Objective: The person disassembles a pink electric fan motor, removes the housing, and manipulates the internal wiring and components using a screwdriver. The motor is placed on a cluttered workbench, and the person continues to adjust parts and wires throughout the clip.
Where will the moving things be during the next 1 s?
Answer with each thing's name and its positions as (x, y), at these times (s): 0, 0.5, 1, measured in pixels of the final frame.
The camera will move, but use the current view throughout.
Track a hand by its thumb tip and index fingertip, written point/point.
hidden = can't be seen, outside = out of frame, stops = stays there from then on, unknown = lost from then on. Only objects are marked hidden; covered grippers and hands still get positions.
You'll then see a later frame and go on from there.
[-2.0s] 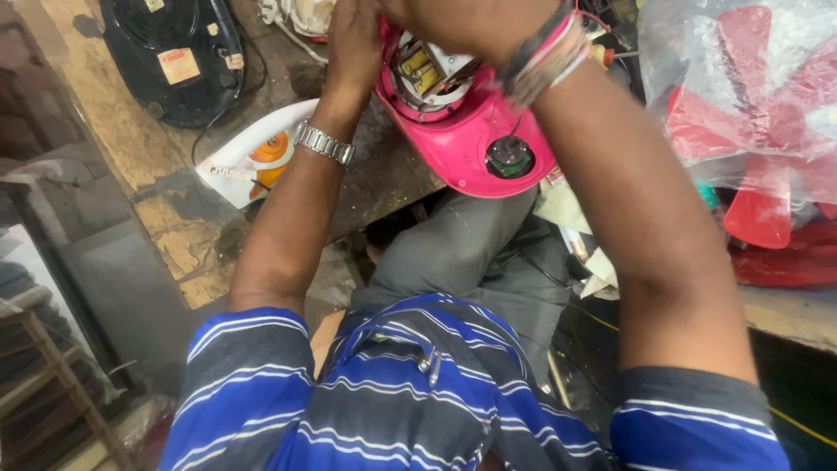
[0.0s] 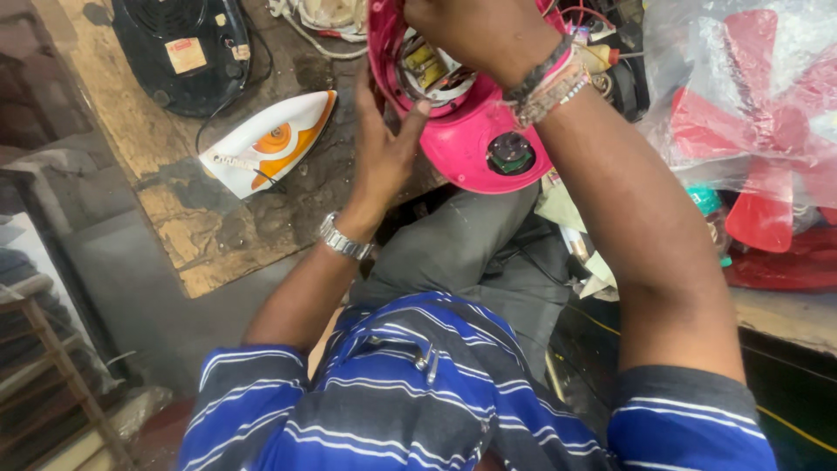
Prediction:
pink motor housing: (464, 94) (359, 86) (378, 92)
left hand: (424, 105)/(366, 51) (294, 40)/(300, 31) (316, 33)/(316, 36)

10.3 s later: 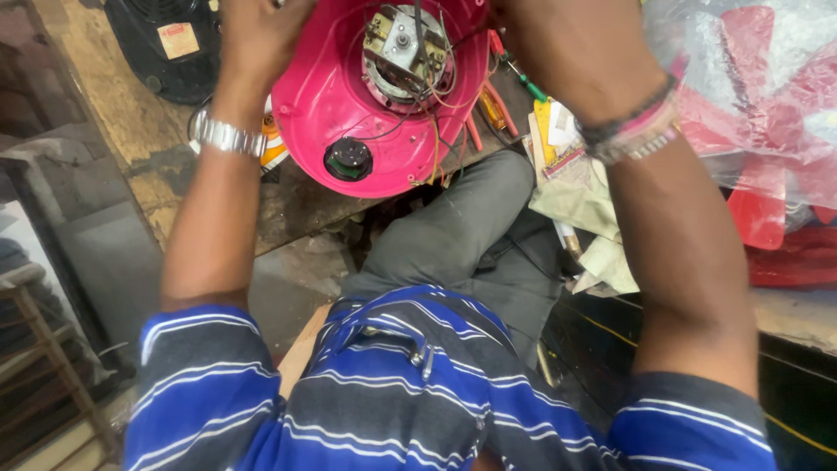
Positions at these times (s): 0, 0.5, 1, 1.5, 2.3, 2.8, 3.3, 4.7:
pink motor housing: (379, 81) (380, 94) (344, 81) (328, 91) (333, 89) (330, 81) (387, 102) (340, 96)
long dark-handled screwdriver: hidden (514, 153) (480, 171) (458, 174) (448, 174) (449, 169) (508, 170) (508, 161)
left hand: outside/(287, 4) (320, 160)/(309, 119) (270, 106)/(277, 87) (243, 104)/(259, 94) (248, 103)/(259, 84) (245, 94)/(268, 87) (339, 169)/(308, 141) (252, 108)/(240, 82)
right hand: (513, 12)/(506, 8) (520, 187)/(513, 180) (486, 197)/(487, 186) (476, 191)/(462, 196) (463, 182)/(445, 190) (462, 173)/(435, 184) (502, 187)/(516, 171) (538, 182)/(554, 178)

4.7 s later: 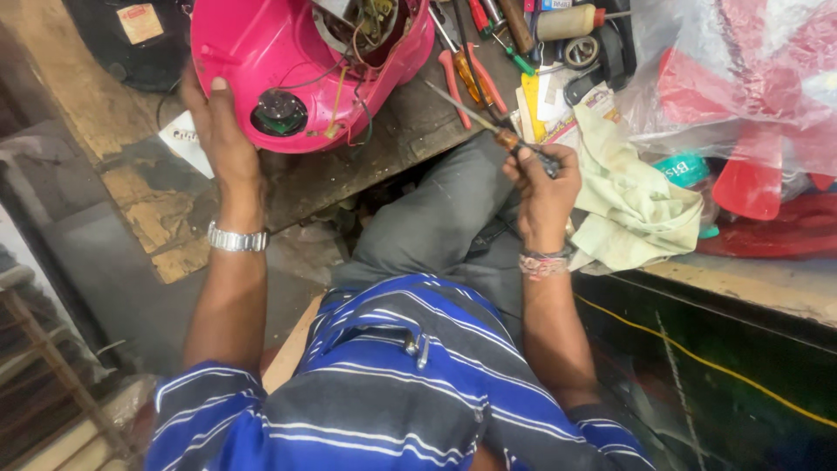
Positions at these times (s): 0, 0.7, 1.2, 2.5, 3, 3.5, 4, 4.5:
pink motor housing: (311, 63) (310, 41) (307, 34) (367, 71) (369, 76) (363, 80) stops
long dark-handled screwdriver: (497, 131) (466, 127) (436, 130) (578, 93) (484, 113) (428, 107) (410, 79) (406, 74)
left hand: (213, 78)/(199, 49) (349, 95)/(351, 49) (354, 96)/(340, 26) (409, 161)/(415, 151) (421, 160)/(424, 149) (422, 153)/(426, 141) stops
right hand: (528, 152)/(545, 148) (496, 155)/(499, 160) (446, 157)/(467, 140) (599, 129)/(628, 116) (508, 138)/(555, 108) (449, 128)/(462, 89) (424, 111)/(421, 71) (426, 107)/(418, 68)

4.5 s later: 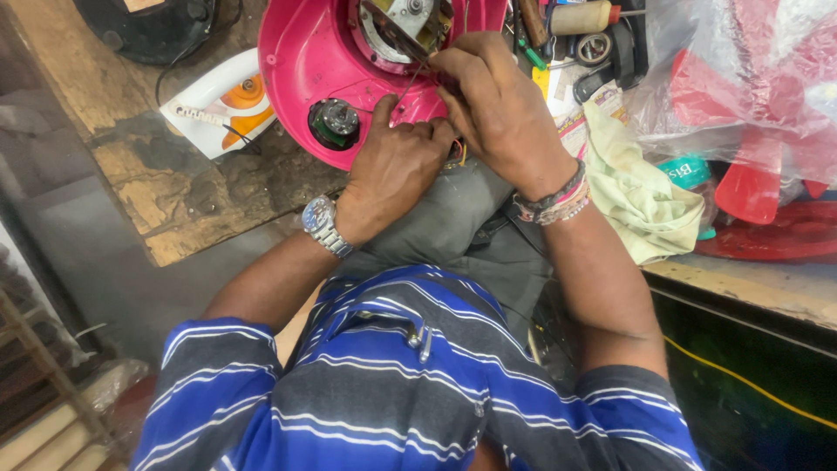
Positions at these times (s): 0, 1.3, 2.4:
pink motor housing: (375, 65) (375, 58) (381, 86)
long dark-handled screwdriver: (426, 62) (406, 35) (651, 87)
left hand: (432, 141)/(433, 135) (429, 144)/(432, 146) (412, 183)/(423, 158)
right hand: (444, 96)/(439, 56) (406, 91)/(434, 61) (666, 129)/(762, 116)

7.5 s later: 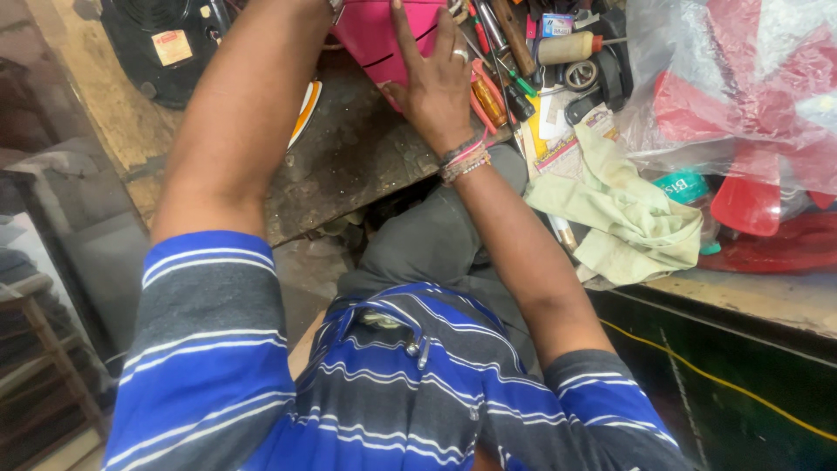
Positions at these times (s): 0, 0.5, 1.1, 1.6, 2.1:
pink motor housing: (390, 46) (365, 61) (356, 116) stops
right hand: (388, 84)/(401, 4) (406, 139)/(414, 103) (417, 165)/(420, 153) stops

